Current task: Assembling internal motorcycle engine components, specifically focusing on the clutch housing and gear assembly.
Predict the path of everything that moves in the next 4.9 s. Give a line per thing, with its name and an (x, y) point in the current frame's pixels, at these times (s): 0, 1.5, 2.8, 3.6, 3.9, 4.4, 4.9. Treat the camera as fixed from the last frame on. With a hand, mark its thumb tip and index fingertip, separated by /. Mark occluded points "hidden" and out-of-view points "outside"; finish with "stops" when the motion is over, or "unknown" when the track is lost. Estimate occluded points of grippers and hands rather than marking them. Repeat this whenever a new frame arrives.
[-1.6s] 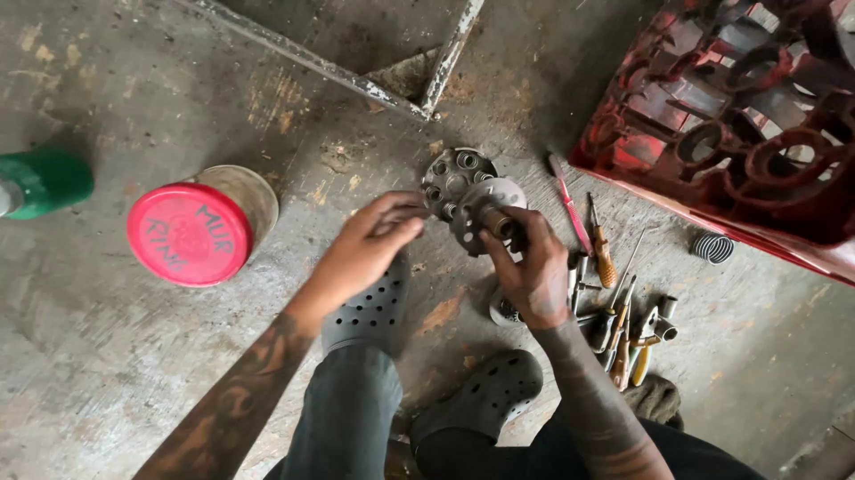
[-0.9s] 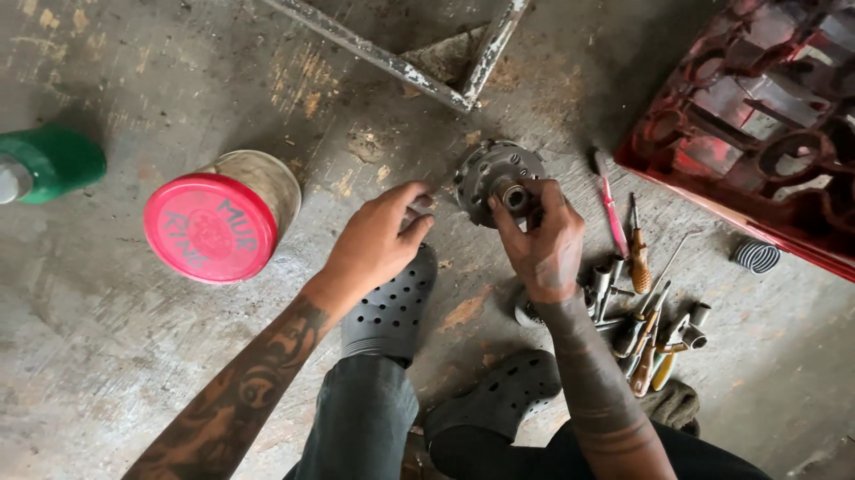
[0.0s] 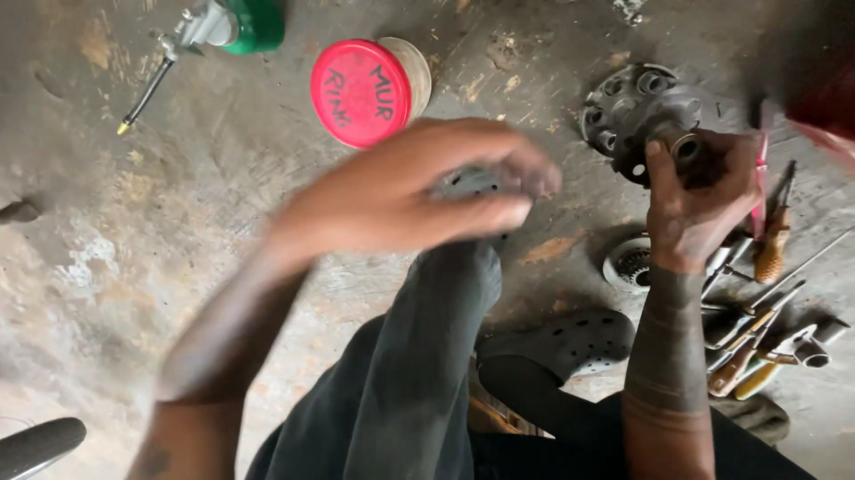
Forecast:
perforated clutch plate with central shaft: (668, 141) (646, 144) (634, 131) (634, 127) (634, 125) (637, 122) (621, 123)
left hand: (516, 217)/(545, 187) (559, 143)/(567, 106) (567, 154)/(586, 110) (567, 155)/(583, 110) (566, 155)/(579, 116) (571, 152)/(574, 120) (614, 133)/(596, 85)
right hand: (657, 150)/(697, 148) (625, 150)/(665, 144) (611, 138)/(647, 135) (613, 136)/(648, 130) (610, 138)/(646, 130) (612, 135)/(648, 117) (594, 151)/(629, 123)

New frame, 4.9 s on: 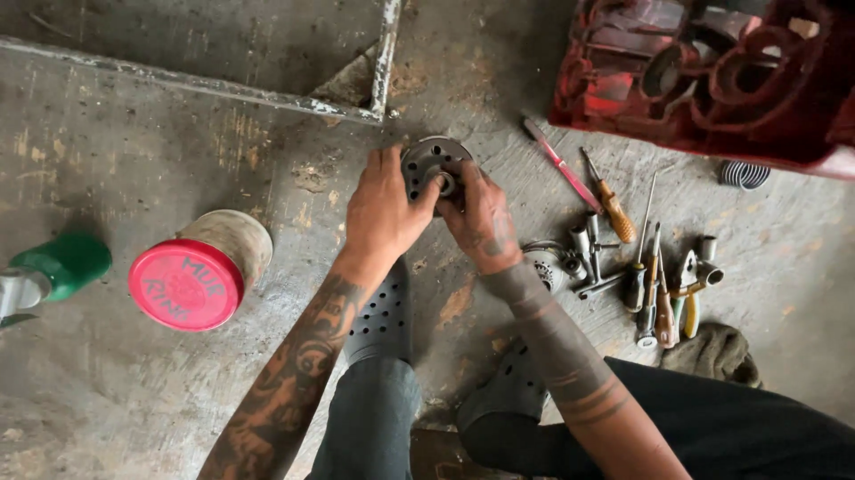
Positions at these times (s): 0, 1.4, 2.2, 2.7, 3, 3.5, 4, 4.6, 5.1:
left hand: (439, 182)/(401, 152) (434, 196)/(428, 134) (434, 194)/(426, 135) (431, 201)/(425, 138) (423, 190)/(419, 132) (375, 251)/(383, 192) (413, 273)/(423, 236) (483, 312)/(498, 288) (483, 313)/(496, 288)
right hand: (437, 202)/(446, 167) (462, 167)/(476, 160) (470, 152)/(475, 140) (460, 160)/(477, 164) (540, 199)/(542, 179) (598, 310)/(596, 278) (543, 308)/(547, 267) (599, 276)/(608, 261) (586, 265)/(594, 257)

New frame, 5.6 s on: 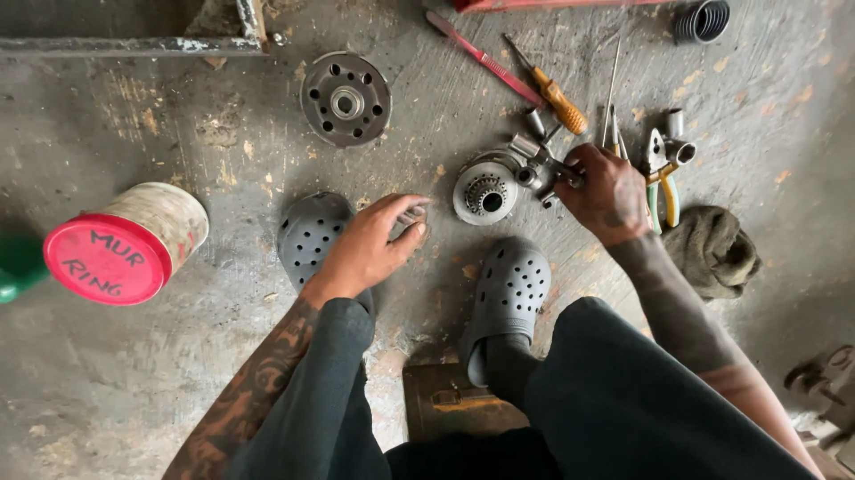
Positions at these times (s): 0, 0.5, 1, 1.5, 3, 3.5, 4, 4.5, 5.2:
perforated clutch plate with central shaft: (346, 100) (346, 100) (346, 100) (346, 100) (356, 99) (417, 154) hidden hidden hidden
round clutch housing with springs: (346, 100) (346, 100) (346, 100) (346, 100) (350, 102) (388, 165) hidden hidden hidden
steel clutch compressor bolt tool: (562, 180) (461, 215) (305, 254) (297, 247) (286, 233) (246, 243) outside hidden hidden
left hand: (418, 232)/(428, 206) (375, 186)/(413, 190) (313, 270)/(332, 227) (274, 259)/(295, 236) (267, 251)/(288, 226) (227, 269)/(245, 233) outside unknown
right hand: (560, 182)/(571, 166) (464, 226)/(447, 208) (341, 271)/(323, 274) (369, 159)/(338, 34) (383, 152)/(320, 11) (466, 253)/outside unknown

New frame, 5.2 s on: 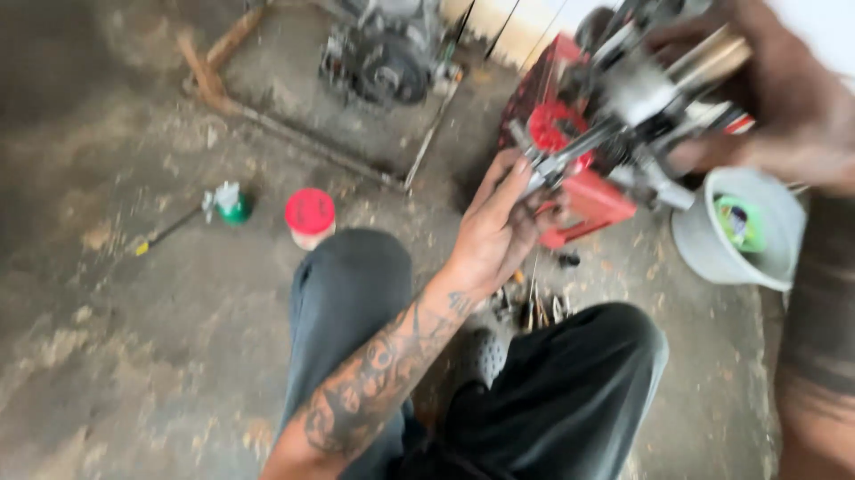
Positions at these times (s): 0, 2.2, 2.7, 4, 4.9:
perforated clutch plate with central shaft: (675, 83) (601, 135) (548, 145) (408, 192) (409, 209)
round clutch housing with springs: (641, 91) (576, 142) (520, 146) (406, 196) (405, 213)
three-way socket wrench: (515, 329) (515, 329) (515, 329) (515, 329) (539, 263)
left hand: (520, 173)/(531, 162) (516, 179)/(541, 137) (490, 170)/(513, 132) (387, 214)/(432, 175) (346, 201)/(397, 193)
right hand: (685, 171)/(668, 37) (604, 214)/(599, 53) (529, 208)/(571, 43) (588, 322)/(595, 307) (521, 302)/(526, 274)

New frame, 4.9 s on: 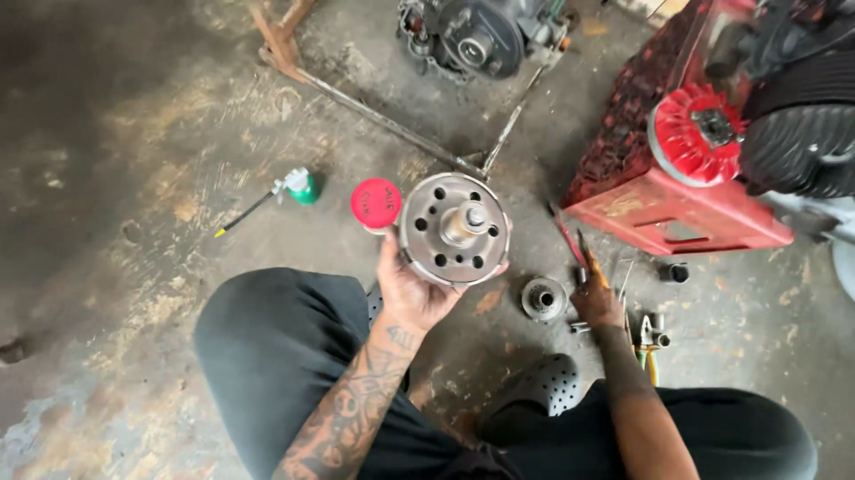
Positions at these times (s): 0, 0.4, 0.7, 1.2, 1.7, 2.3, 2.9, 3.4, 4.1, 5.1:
perforated clutch plate with central shaft: (456, 228) (513, 240) (541, 263) (548, 291) (545, 304) (534, 289) (528, 291) (534, 324) (543, 337) (538, 293)
round clutch housing with springs: (452, 232) (500, 243) (524, 265) (527, 288) (527, 297) (517, 285) (506, 285) (510, 315) (527, 328) (520, 285)
steel clutch compressor bolt tool: hidden hidden hidden hidden (497, 283) (487, 274) hidden hidden (505, 318) (482, 275)
three-way socket wrench: (627, 279) (666, 243) (627, 261) (588, 296) (583, 306) (577, 298) (585, 304) (576, 327) (578, 318) (578, 308)
left hand: (384, 223)/(444, 202) (452, 234)/(498, 224) (484, 253)/(527, 247) (501, 272)/(533, 266) (511, 286)/(522, 257) (508, 281)/(507, 247) (487, 275)/(503, 256) (499, 302)/(530, 277) (519, 334)/(536, 292) (508, 327)/(508, 237)
right hand: (578, 291)/(588, 260) (675, 265)/(669, 211) (623, 282)/(601, 233) (623, 324)/(588, 285) (589, 330)/(585, 301) (576, 272)/(575, 299) (569, 331)/(584, 294) (553, 385)/(516, 279) (582, 370)/(526, 301) (594, 249)/(554, 229)

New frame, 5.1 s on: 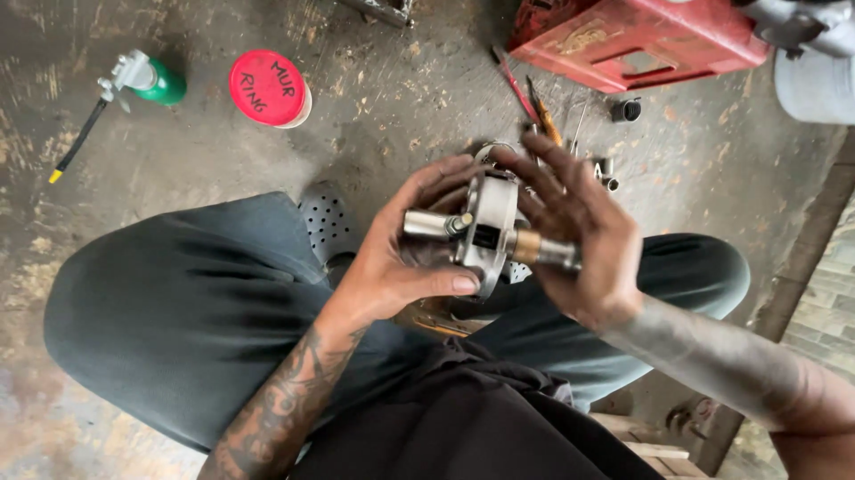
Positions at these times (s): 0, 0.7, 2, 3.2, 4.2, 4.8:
perforated clutch plate with central shaft: (510, 241) (499, 214) (492, 246) (459, 345) (481, 350) (493, 348)
round clutch housing with springs: (486, 232) (469, 206) (464, 242) (451, 339) (469, 343) (484, 336)
steel clutch compressor bolt tool: (434, 224) (442, 202) hidden hidden hidden hidden
three-way socket wrench: (562, 255) (564, 228) (552, 285) hidden (509, 377) (519, 380)
left hand: (475, 293)/(465, 161) (454, 230)/(475, 147) (440, 192)/(481, 201) (474, 296)/(475, 303) (479, 308)/(481, 305) (475, 303)/(476, 299)
right hand: (583, 168)/(524, 133) (641, 145)/(561, 142) (515, 296)/(522, 228) (448, 386)/(456, 325) (477, 369)/(473, 336) (544, 339)/(539, 308)

